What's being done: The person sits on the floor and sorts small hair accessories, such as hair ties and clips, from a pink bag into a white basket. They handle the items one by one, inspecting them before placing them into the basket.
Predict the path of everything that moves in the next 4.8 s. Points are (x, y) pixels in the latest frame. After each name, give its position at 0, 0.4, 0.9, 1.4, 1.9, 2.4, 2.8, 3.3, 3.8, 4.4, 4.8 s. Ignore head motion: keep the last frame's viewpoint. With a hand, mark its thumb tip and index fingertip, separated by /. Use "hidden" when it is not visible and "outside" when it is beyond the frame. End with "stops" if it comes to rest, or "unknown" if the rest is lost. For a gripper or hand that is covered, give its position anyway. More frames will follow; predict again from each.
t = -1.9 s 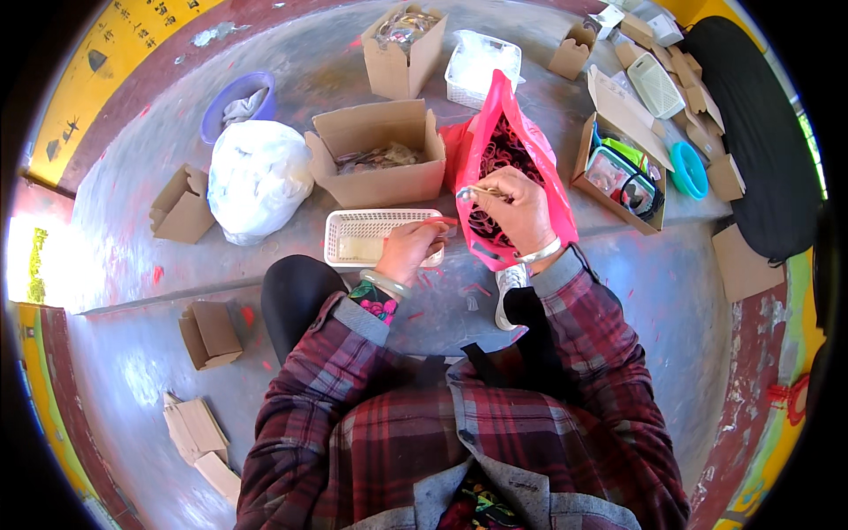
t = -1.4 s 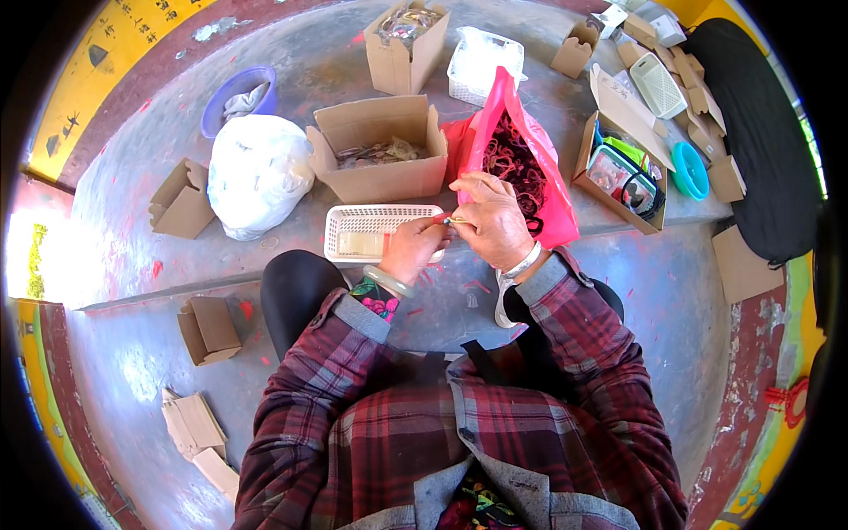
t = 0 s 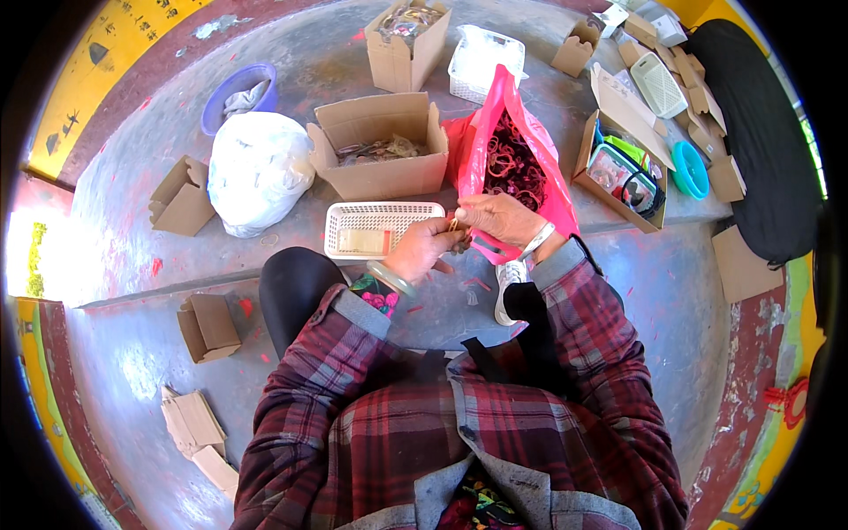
tan hair tie with beads: (454, 224) (458, 236) (471, 194) (412, 199) (419, 209) (423, 208) (423, 207) (426, 212) (422, 205) (420, 208) (418, 213)
small clear plastic packet with red strip: (453, 238) (453, 252) (449, 196) (403, 196) (410, 202) (411, 200) (414, 201) (409, 201) (407, 194) (410, 200) (406, 202)
left hand: (462, 232)/(468, 236) (465, 238)/(470, 237) (381, 172)/(405, 165) (384, 168)/(402, 158) (388, 165)/(426, 174) (397, 171)/(421, 165) (392, 173)/(432, 178) (410, 186)/(420, 182) (413, 182)/(433, 180) (396, 177)/(411, 173) (395, 178)/(408, 171)
right hand: (461, 213)/(457, 223) (455, 237)/(453, 221) (478, 185)/(462, 191) (427, 231)/(410, 216) (448, 238)/(436, 227) (451, 237)/(426, 208) (448, 237)/(438, 222) (449, 240)/(446, 235) (449, 234)/(440, 225) (451, 240)/(437, 226) (447, 242)/(437, 229)

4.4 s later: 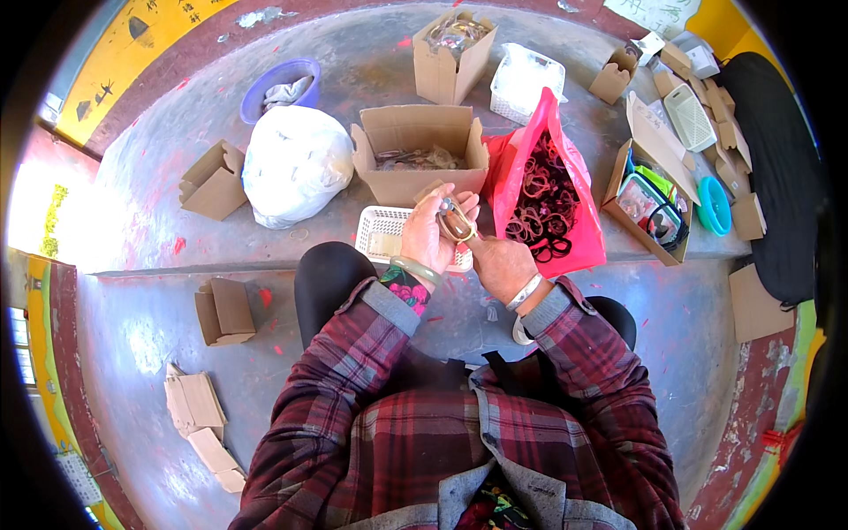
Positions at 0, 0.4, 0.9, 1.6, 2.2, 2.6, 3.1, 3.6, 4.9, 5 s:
tan hair tie with beads: (456, 220) (454, 224) (457, 222) (470, 210) (499, 232) (494, 223) (493, 234) (485, 231) stops
small clear plastic packet with red strip: (447, 211) (443, 212) (448, 211) (465, 208) (498, 242) (494, 235) (491, 246) (485, 242) stops
left hand: (437, 187)/(450, 185) (435, 188)/(447, 183) (450, 194)/(456, 187) (450, 195)/(449, 175) (501, 242)/(506, 228) (494, 226)/(503, 224) (490, 225)/(500, 221) (475, 212)/(488, 213) stops
right hand: (482, 255)/(469, 239) (478, 256)/(470, 242) (478, 253)/(473, 242) (485, 215)/(483, 213) (506, 232)/(504, 223) (507, 220)/(506, 207) (505, 226)/(502, 220) (503, 231)/(495, 213) (495, 235)/(489, 219) (495, 236)/(488, 219)

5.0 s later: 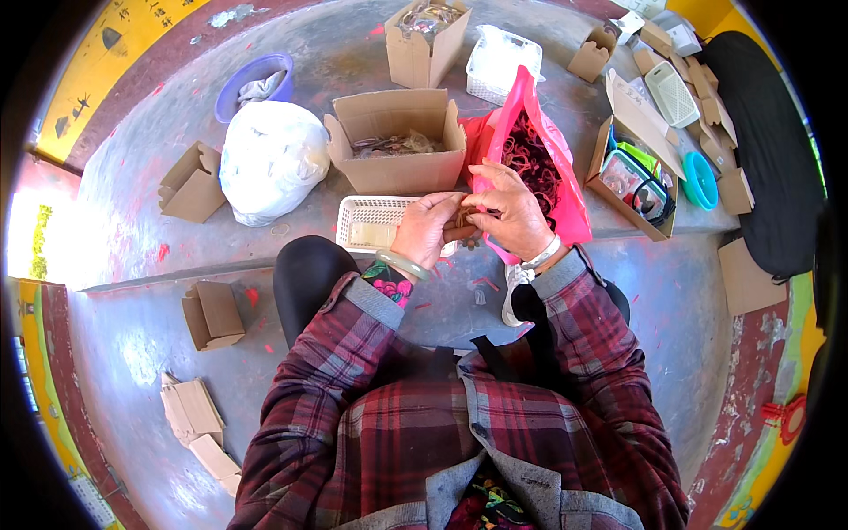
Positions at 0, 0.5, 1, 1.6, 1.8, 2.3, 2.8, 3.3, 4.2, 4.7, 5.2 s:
small clear plastic packet with red strip: (465, 228) (467, 232) (468, 221) (467, 213) (469, 222) (470, 229) (470, 231) (465, 211) (465, 210) (468, 218) (464, 217)
left hand: (455, 195)/(470, 197) (457, 199)/(470, 201) (471, 215)/(480, 208) (466, 209)/(475, 204) (467, 212)/(477, 206) (468, 215)/(479, 211) (468, 214)/(479, 211) (459, 200)/(470, 200) (472, 216)/(476, 216) (465, 200)/(474, 202) (458, 201)/(468, 203)
right hand: (476, 217)/(467, 201) (478, 223)/(473, 216) (474, 217)/(468, 206) (482, 210)/(481, 197) (486, 216)/(483, 206) (484, 221)/(481, 212) (478, 221)/(479, 218) (478, 202)/(478, 202) (484, 196)/(481, 199) (478, 204)/(476, 204) (474, 203)/(473, 201)

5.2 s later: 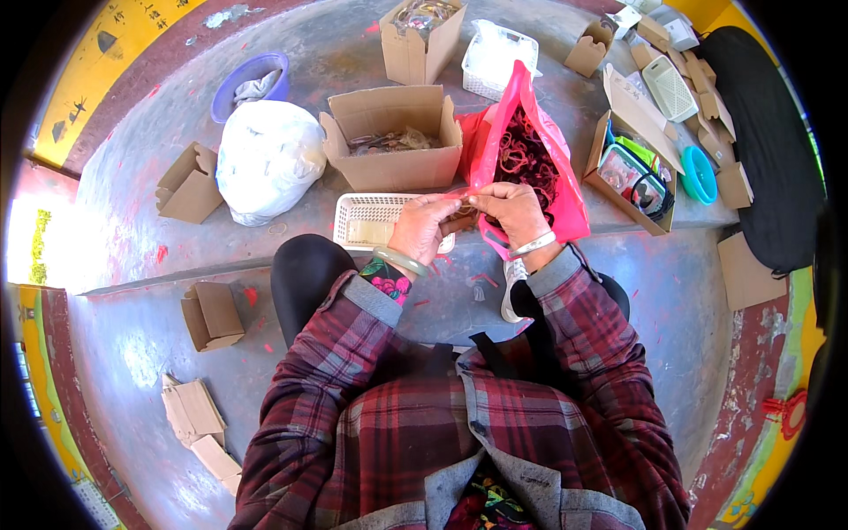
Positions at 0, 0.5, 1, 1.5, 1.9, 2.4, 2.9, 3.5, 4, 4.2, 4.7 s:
right hand: (471, 199)/(470, 197) (473, 192)/(470, 192) (468, 200)/(465, 201) (473, 193)/(467, 194) (471, 196)/(469, 196) (475, 204)/(473, 203) (469, 196)/(467, 195) (474, 197)/(471, 194) (478, 187)/(473, 192) (480, 184)/(474, 191) (472, 201)/(467, 192)

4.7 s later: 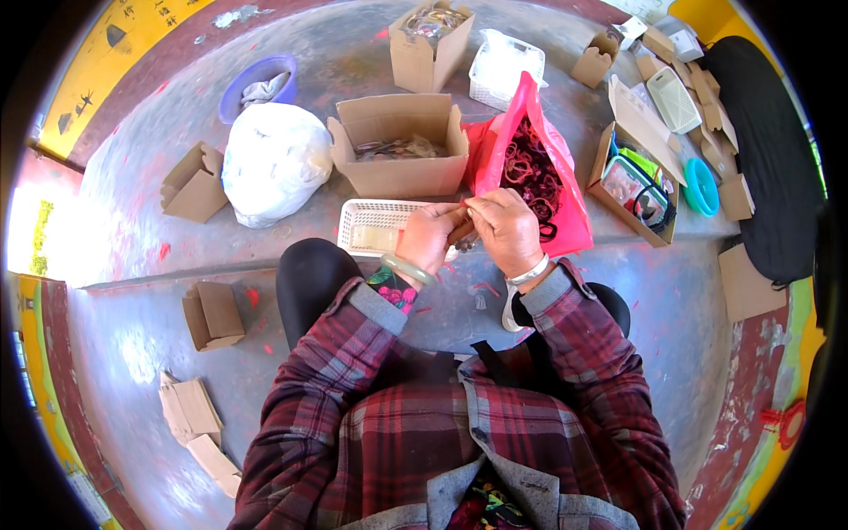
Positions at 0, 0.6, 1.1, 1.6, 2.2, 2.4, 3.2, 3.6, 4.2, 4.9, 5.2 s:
left hand: (462, 209)/(474, 209) (464, 216)/(472, 217) (466, 221)/(471, 217) (468, 225)/(472, 219) (462, 230)/(467, 225) (462, 230)/(467, 226) (460, 228)/(468, 220) (462, 220)/(471, 217) (448, 211)/(459, 209) (455, 213)/(466, 214) (447, 201)/(460, 199)
right hand: (478, 211)/(473, 202) (482, 216)/(477, 206) (481, 220)/(479, 212) (480, 221)/(482, 221) (478, 225)/(479, 224) (475, 226)/(478, 227) (474, 224)/(481, 224) (484, 209)/(483, 209) (645, 247)/(637, 238) (649, 303)/(644, 305) (573, 201)/(565, 193)

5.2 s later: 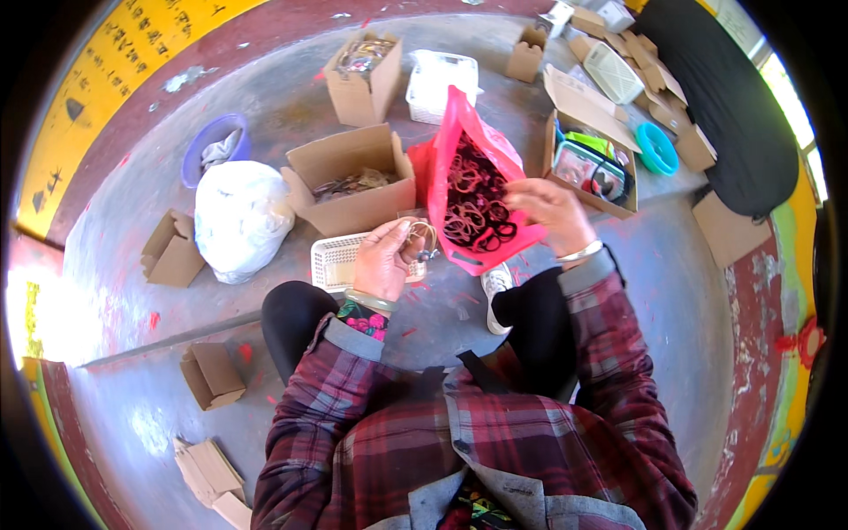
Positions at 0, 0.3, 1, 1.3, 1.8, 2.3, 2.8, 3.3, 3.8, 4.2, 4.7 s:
tan hair tie with beads: (420, 240) (413, 239) (435, 249) (436, 250) (435, 248) (435, 249) (434, 251) (425, 240) (435, 248) stops
small clear plastic packet with red strip: (419, 237) (412, 238) (434, 248) (435, 250) (435, 250) (435, 252) (435, 253) (424, 243) (435, 249) (435, 251) (436, 257)
left hand: (401, 223)/(413, 219) (399, 225)/(410, 219) (422, 230)/(430, 227) (423, 234)/(430, 232) (418, 231)/(430, 229) (415, 233)/(428, 227) (418, 232)/(430, 230) (407, 227)/(417, 227) (423, 235)/(433, 230) (421, 232)/(432, 229) (425, 239)/(430, 243)
right hand: (517, 196)/(510, 190) (421, 227)/(419, 221) (441, 228)/(438, 227) (441, 233)/(436, 227) (445, 231)/(434, 225) (446, 241)/(434, 237) (450, 239)/(435, 240) (458, 220)/(445, 210) (441, 229)/(441, 230) (446, 229)/(444, 232) (442, 234)/(441, 240)

